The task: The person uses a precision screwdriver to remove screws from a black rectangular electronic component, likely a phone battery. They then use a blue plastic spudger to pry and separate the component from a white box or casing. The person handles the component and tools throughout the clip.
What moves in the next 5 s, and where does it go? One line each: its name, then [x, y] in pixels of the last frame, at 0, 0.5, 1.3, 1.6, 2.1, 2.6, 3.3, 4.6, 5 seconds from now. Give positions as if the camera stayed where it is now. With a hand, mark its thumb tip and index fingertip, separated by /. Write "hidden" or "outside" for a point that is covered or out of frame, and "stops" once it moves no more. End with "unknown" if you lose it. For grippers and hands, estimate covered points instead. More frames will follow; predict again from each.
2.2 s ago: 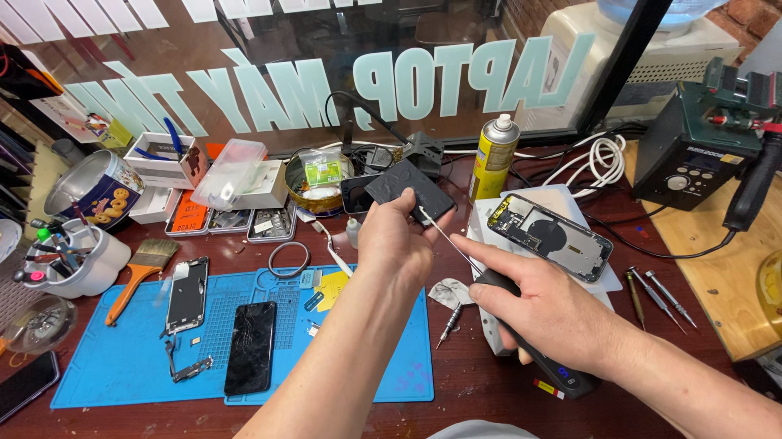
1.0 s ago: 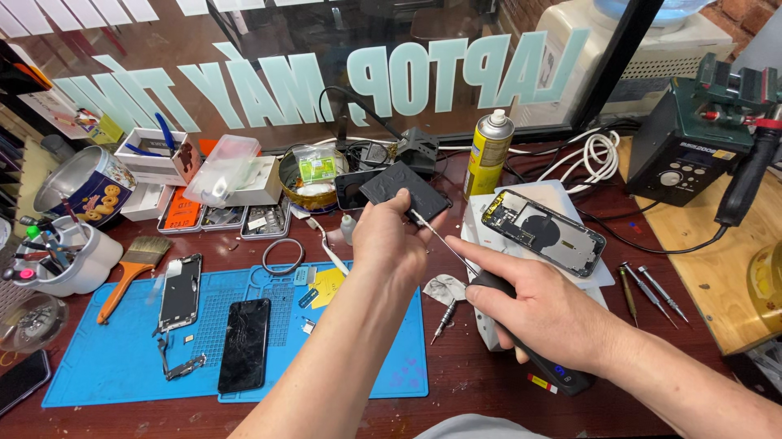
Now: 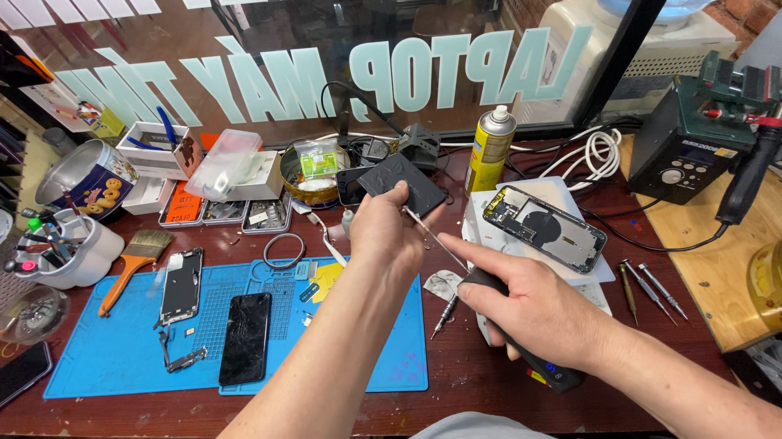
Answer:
black L-shaped phone battery: [403, 184] [404, 186] [406, 186] [405, 190] [403, 196] [398, 198] [401, 194] [414, 199] [455, 177]
black electric precision screwdriver tool: [519, 327] [520, 328] [523, 332] [523, 331] [521, 332] [515, 332] [519, 327] [549, 326] [527, 242]
left hand: [399, 186]/[398, 175] [401, 187]/[398, 173] [401, 186]/[405, 176] [402, 192]/[401, 182] [401, 199]/[400, 189] [395, 199]/[399, 194] [399, 195]/[403, 190] [410, 198]/[419, 198] [446, 194]/[450, 174]
right hand: [461, 292]/[437, 240] [457, 294]/[437, 246] [460, 293]/[437, 243] [462, 295]/[439, 242] [462, 300]/[438, 246] [455, 300]/[432, 246] [457, 298]/[432, 246] [490, 306]/[455, 256] [483, 199]/[481, 164]

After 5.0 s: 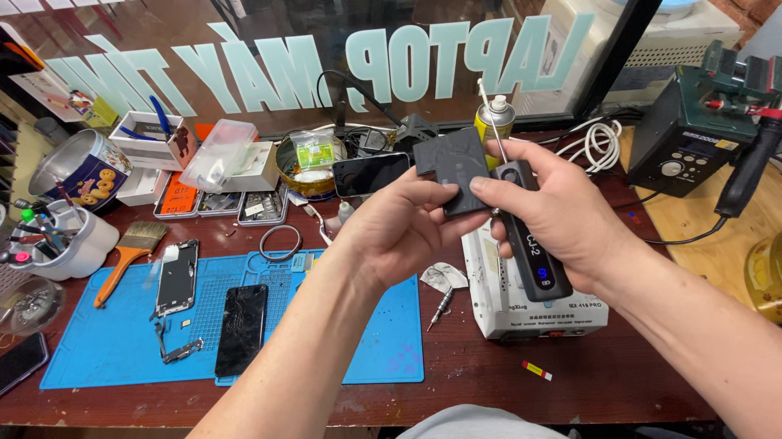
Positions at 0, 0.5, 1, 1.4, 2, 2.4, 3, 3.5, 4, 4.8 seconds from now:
black L-shaped phone battery: [457, 168] [463, 160] [468, 169] [349, 247] [392, 232] [399, 221] [442, 321] [307, 282] [182, 284] [149, 260]
black electric precision screwdriver tool: [529, 234] [528, 224] [529, 231] [522, 272] [556, 328] [572, 341] [574, 345] [481, 325] [306, 303] [173, 273]
left hand: [448, 185]/[452, 165] [468, 203]/[444, 178] [446, 224]/[448, 202] [346, 263]/[343, 255] [389, 245]/[385, 239] [395, 232]/[393, 232] [434, 344]/[430, 337] [304, 303]/[302, 294] [180, 301]/[181, 300] [158, 204]/[170, 204]
right hand: [486, 190]/[483, 155] [487, 186]/[495, 145] [489, 194]/[498, 153] [475, 218]/[473, 201] [506, 282]/[500, 254] [518, 297]/[509, 265] [524, 307]/[512, 272] [427, 298]/[411, 270] [251, 267]/[254, 259] [106, 245]/[136, 257]

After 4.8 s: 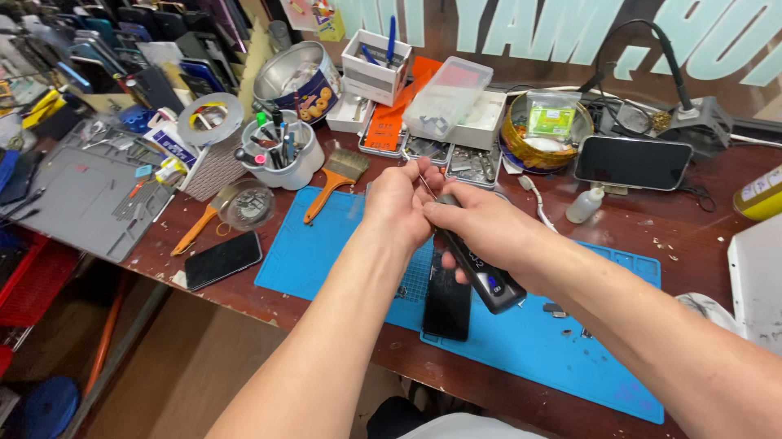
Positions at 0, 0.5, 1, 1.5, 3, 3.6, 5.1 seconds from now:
black L-shaped phone battery: [408, 218] [431, 205] stops
black electric precision screwdriver tool: [477, 254] [392, 254] [277, 201] [236, 177] [300, 216] [300, 211] [312, 229]
left hand: [414, 159]/[426, 161] [363, 161]/[381, 164] [329, 138]/[342, 141] [352, 144]/[363, 149] [373, 154]/[386, 179] [355, 185]/[361, 192] [408, 240]/[412, 243]
right hand: [422, 206]/[427, 221] [366, 203]/[367, 214] [296, 168]/[306, 184] [322, 154]/[303, 169] [390, 144]/[376, 160] [392, 170]/[384, 170] [403, 246]/[413, 250]

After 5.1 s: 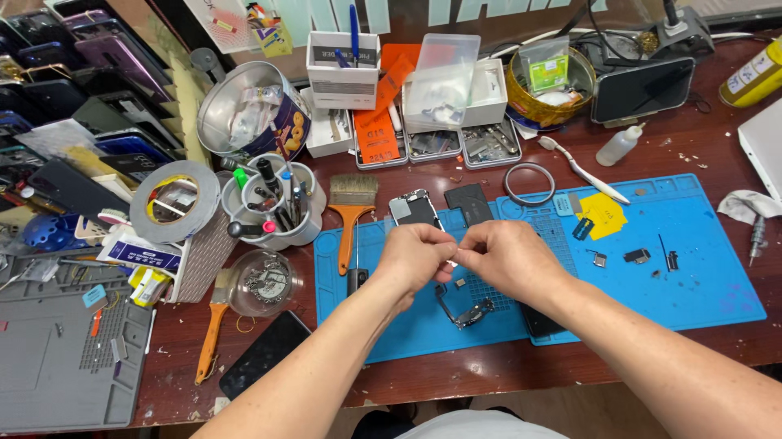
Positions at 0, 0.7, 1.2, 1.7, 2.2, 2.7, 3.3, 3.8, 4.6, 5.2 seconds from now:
black L-shaped phone battery: [469, 202] [469, 202] [469, 202] [469, 202] [469, 202] [469, 202] [469, 202] [488, 203] [737, 147] outside
black electric precision screwdriver tool: [359, 279] [355, 295] stops
blue roller with white handle: hidden hidden hidden hidden [409, 30] [420, 186] [731, 201] [752, 231] outside outside
left hand: [453, 246]/[455, 247] [315, 288]/[321, 276] [360, 215]/[366, 210] [359, 205]/[365, 203] [381, 214]/[387, 214] [425, 175]/[434, 174] [423, 216]/[409, 210] [465, 210]/[427, 197] [620, 168]/[569, 154] outside
right hand: [458, 255]/[467, 255] [411, 180]/[414, 169] [406, 126]/[417, 115] [399, 87]/[413, 83] [439, 35]/[451, 29] [444, 217]/[446, 219] [726, 227]/[704, 243] [760, 251]/[733, 270] outside outside

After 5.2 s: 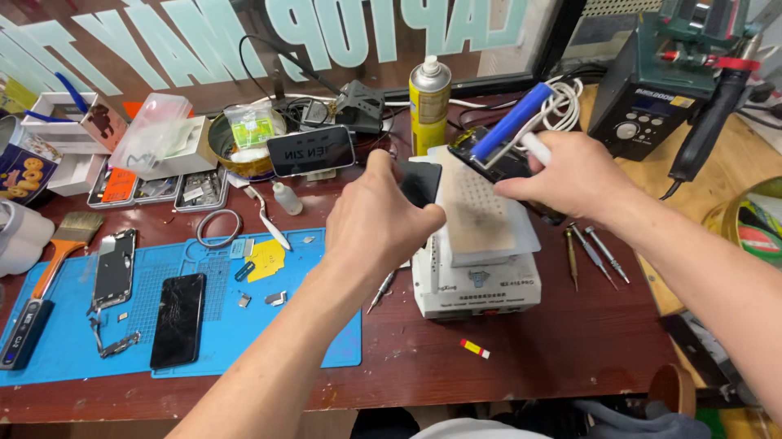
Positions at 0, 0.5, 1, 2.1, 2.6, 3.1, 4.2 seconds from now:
black L-shaped phone battery: [418, 185] [514, 165] [480, 178] [435, 182] [439, 184] [426, 190] [434, 186]
open phone chassis: [501, 168] [565, 213] [536, 204] [522, 215] stops
blue roller with white handle: [516, 124] [573, 188] [531, 185] [450, 192] [462, 192] [451, 194] [450, 188]
left hand: [428, 216]/[389, 183] [484, 190]/[459, 166] [454, 206]/[418, 190] [434, 210]/[414, 203] [433, 210]/[409, 201] [431, 213]/[403, 204] [435, 213]/[414, 217]
right hand: [505, 190]/[544, 176] [532, 223]/[561, 232] [514, 225]/[545, 213] [472, 189]/[461, 182] [468, 189]/[474, 183] [460, 190]/[459, 182] [483, 205]/[475, 186]

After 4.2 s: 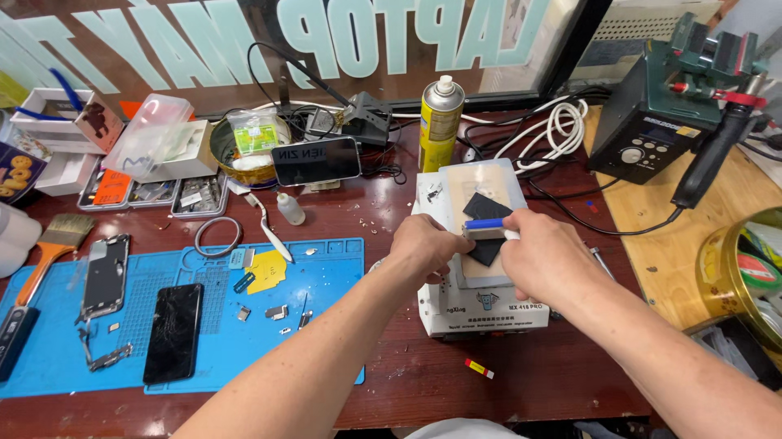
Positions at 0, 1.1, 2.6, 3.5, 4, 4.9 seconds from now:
black L-shaped phone battery: [486, 224] [475, 228] [482, 234] [494, 207] [485, 214] [477, 213]
blue roller with white handle: [491, 227] [478, 205] [564, 233] [539, 267] [560, 257] [566, 243]
left hand: [470, 247]/[447, 246] [466, 249]/[449, 234] [456, 271]/[518, 192] [495, 235]/[496, 162] [493, 250]/[476, 195] [441, 197]/[437, 186]
right hand: [522, 251]/[516, 230] [483, 231]/[498, 211] [597, 251]/[583, 250] [555, 281]/[554, 282] [579, 284]/[574, 272] [583, 266]/[584, 253]

